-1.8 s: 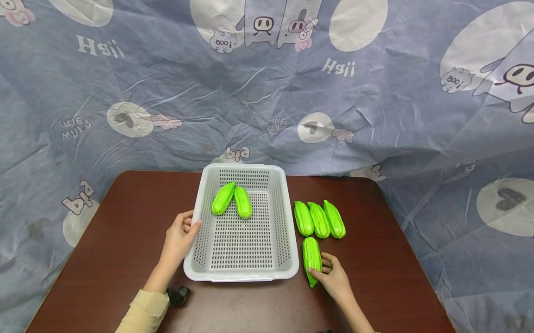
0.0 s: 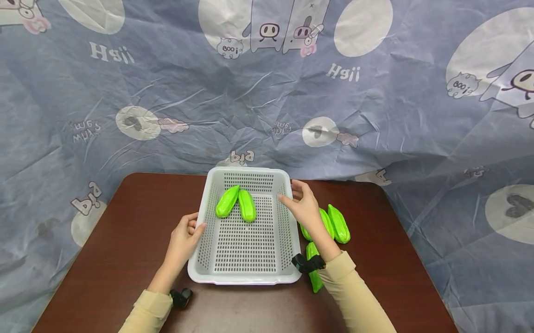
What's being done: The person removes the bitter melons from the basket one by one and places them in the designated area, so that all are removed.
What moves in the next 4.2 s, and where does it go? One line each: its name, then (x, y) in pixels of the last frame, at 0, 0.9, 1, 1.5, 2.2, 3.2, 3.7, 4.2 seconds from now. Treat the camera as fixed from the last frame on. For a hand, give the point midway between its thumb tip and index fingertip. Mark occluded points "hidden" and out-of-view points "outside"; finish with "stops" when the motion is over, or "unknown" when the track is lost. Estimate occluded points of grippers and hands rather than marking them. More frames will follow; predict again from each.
green bitter melon: (247, 205) (247, 205) (247, 205) (247, 205) (246, 205) (248, 202) (248, 190) (257, 185)
right hand: (292, 189) (261, 188) (259, 189) (252, 194) (253, 206) (255, 202) (256, 193) (267, 191)

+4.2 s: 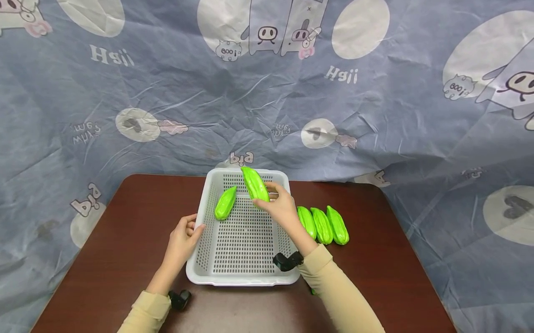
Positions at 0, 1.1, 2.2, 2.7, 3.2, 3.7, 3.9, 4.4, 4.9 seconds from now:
green bitter melon: (255, 186) (316, 209) (337, 255) (332, 267) stops
right hand: (265, 192) (327, 216) (348, 259) (343, 270) (342, 271) (343, 268) (345, 262) (343, 235) (325, 212)

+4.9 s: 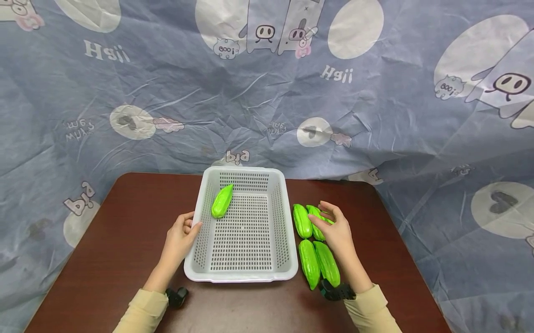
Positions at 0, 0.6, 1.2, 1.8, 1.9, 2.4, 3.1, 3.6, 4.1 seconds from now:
right hand: (321, 209) (294, 195) (266, 191) (247, 191) (245, 192) (237, 194) (232, 197) (228, 202) (227, 202)

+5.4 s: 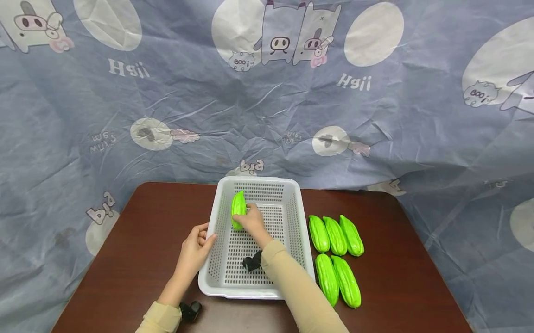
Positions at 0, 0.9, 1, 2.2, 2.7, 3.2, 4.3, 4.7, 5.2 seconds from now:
green bitter melon: (239, 210) (262, 207) (270, 207) (350, 244) (362, 259) (366, 273) (365, 279) stops
right hand: (246, 211) (271, 208) (279, 209) (360, 247) (373, 262) (376, 276) (374, 280) (375, 279) (377, 272)

